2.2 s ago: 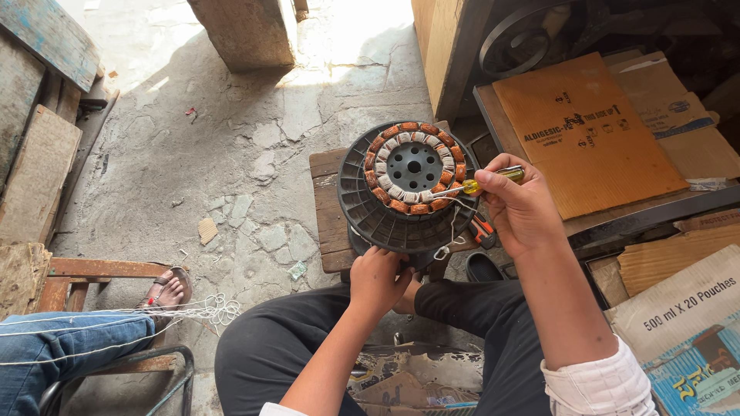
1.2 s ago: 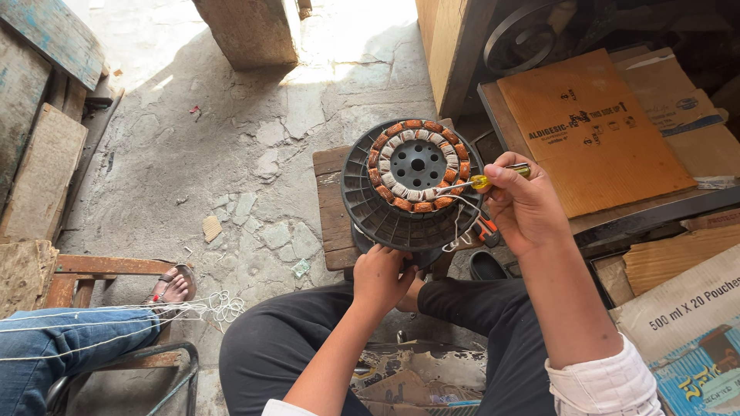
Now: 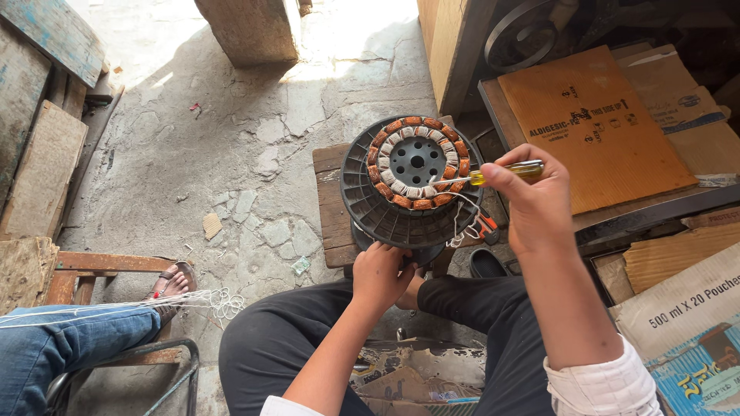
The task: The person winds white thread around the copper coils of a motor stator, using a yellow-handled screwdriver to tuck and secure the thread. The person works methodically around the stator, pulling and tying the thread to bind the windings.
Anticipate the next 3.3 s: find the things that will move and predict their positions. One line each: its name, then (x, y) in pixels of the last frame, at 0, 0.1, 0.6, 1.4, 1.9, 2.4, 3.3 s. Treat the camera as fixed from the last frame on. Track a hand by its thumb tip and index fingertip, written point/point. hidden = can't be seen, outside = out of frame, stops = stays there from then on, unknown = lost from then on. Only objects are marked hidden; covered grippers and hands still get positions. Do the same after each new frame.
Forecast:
yellow-handled screwdriver: (486, 176) (478, 177) (482, 180) (498, 199) (497, 219) (515, 183) (559, 226)
right hand: (489, 169)/(501, 167) (484, 172)/(496, 168) (489, 172)/(500, 169) (504, 191)/(520, 190) (499, 215)/(520, 210) (552, 176)/(547, 191) (585, 226)/(579, 232)

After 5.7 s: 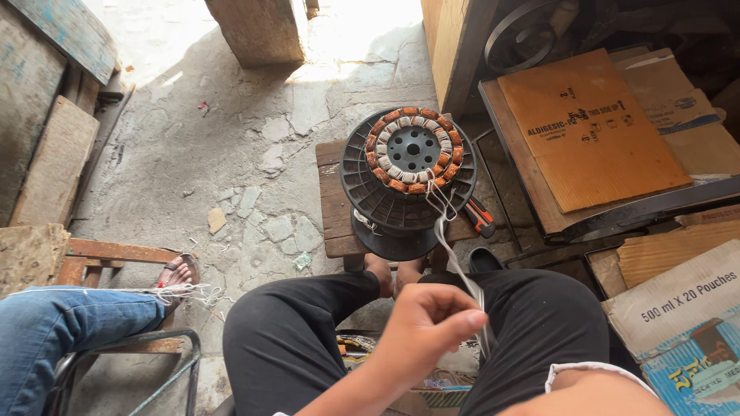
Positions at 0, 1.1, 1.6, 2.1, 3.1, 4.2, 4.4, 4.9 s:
white binding thread: (453, 257) (447, 209) (442, 211) (446, 211) (444, 225) (439, 251) (435, 252) (447, 232)
left hand: (479, 317)/(481, 323) (434, 261)/(426, 268) (447, 269)/(440, 272) (474, 306)/(464, 300) (415, 253)/(433, 270) (467, 297)/(457, 301) (469, 300)/(458, 303) (474, 308)/(463, 309)

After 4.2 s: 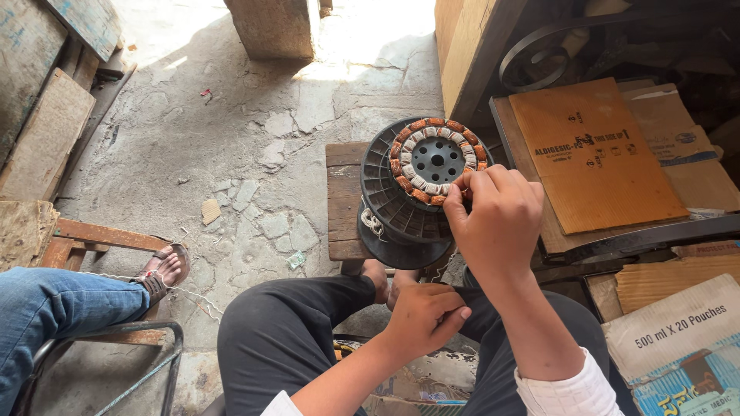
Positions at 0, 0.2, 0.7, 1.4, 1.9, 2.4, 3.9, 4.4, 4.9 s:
white binding thread: (446, 263) (442, 264) (456, 245) (460, 237) (461, 236) (451, 250) (507, 286) (496, 300) (455, 228)
left hand: (467, 311)/(457, 314) (469, 314)/(457, 316) (474, 323)/(462, 322) (480, 334)/(464, 332) (482, 339)/(468, 336) (481, 344)/(466, 339) (469, 315)/(463, 317) (457, 298)/(465, 313) (460, 285)/(461, 302)
right hand: (453, 185)/(461, 191) (457, 183)/(465, 189) (460, 180)/(468, 184) (456, 179)/(465, 185) (455, 185)/(465, 192) (458, 187)/(468, 185) outside outside (455, 190)/(469, 188)

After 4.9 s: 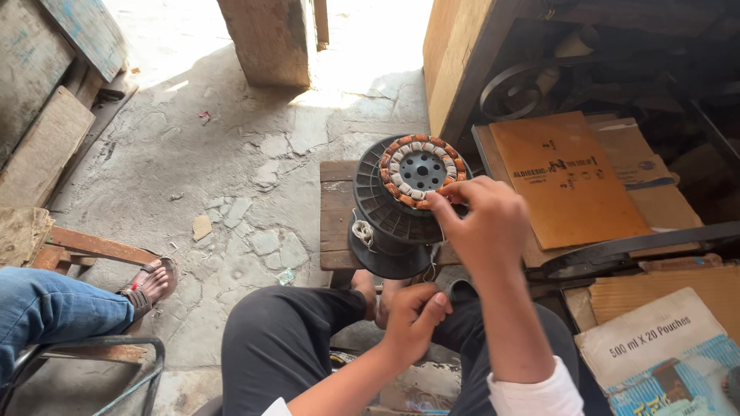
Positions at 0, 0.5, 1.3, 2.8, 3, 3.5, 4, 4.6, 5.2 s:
white binding thread: (441, 237) (441, 243) (449, 246) (457, 236) (445, 258) (442, 260) (448, 255) (445, 257) (457, 223)
left hand: (445, 295)/(446, 313) (427, 280)/(429, 299) (427, 281)/(430, 301) (463, 328)/(445, 329) (466, 332)/(449, 331) (469, 338)/(453, 337) (471, 341)/(457, 336) (470, 344)/(458, 338) (461, 311)/(458, 303)
right hand: (440, 201)/(453, 200) (445, 235)/(452, 233) (444, 205)/(451, 203) (451, 190)/(457, 193) (449, 195)/(457, 196) (445, 194)/(458, 197) (449, 193)/(459, 194) (439, 197)/(457, 195) (468, 181)/(481, 188)

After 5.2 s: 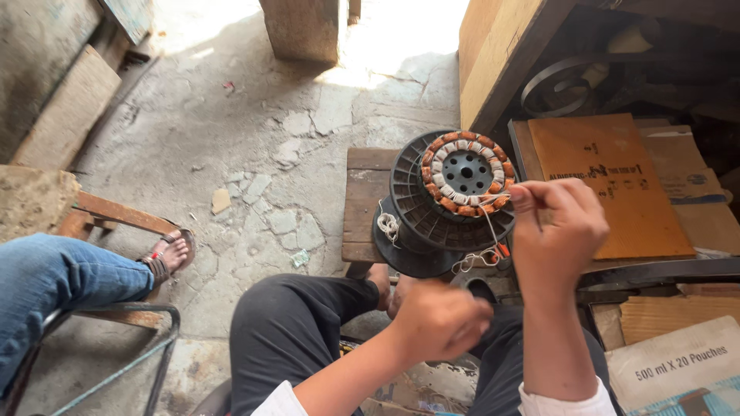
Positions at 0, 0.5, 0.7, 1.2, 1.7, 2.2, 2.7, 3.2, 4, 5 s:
white binding thread: (491, 229) (481, 225) (475, 206) (476, 233) (485, 223) (497, 242) (477, 233) (488, 242) (479, 242) (471, 254)
left hand: (485, 319)/(483, 311) (476, 217)/(468, 209) (483, 223)/(483, 210) (483, 227)/(476, 214) (466, 198)/(469, 180) (473, 218)/(488, 207) (483, 257)/(502, 240) (490, 243)/(487, 207) (487, 276)/(510, 250) (458, 284)/(464, 281)
right hand: (509, 186)/(523, 194) (497, 206)/(512, 210) (489, 218)/(506, 218) (473, 220)/(474, 201) (518, 204)/(516, 207) (534, 235)/(531, 242) (475, 213)/(474, 194) (503, 223)/(501, 217) (474, 222)/(468, 211) (499, 205)/(500, 194)

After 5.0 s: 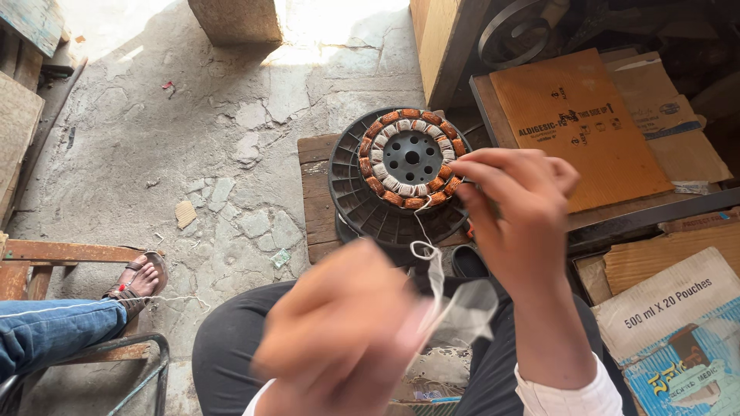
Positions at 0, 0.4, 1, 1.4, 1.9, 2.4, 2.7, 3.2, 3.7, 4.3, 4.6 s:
white binding thread: (429, 254) (389, 290) (422, 242) (427, 224) (430, 230) (432, 231) (434, 231) (437, 227) (435, 219) stops
left hand: (408, 306)/(411, 307) (169, 318)/(175, 313) (359, 236)/(361, 220) (404, 215)/(403, 198) (417, 191)/(425, 170) (427, 192)/(432, 184) (420, 192)/(438, 181) (423, 194)/(439, 184) (420, 189)/(434, 160) (432, 199)/(449, 181) (429, 190)/(427, 149)
right hand: (458, 185)/(457, 173) (424, 194)/(430, 186) (434, 183)/(445, 188) (433, 187)/(445, 181) (435, 189)/(439, 191) (452, 177)/(450, 169) (436, 195)/(430, 185) (451, 183)/(443, 174) (438, 186)/(437, 180) (451, 204)/(432, 175) (443, 190)/(439, 179)

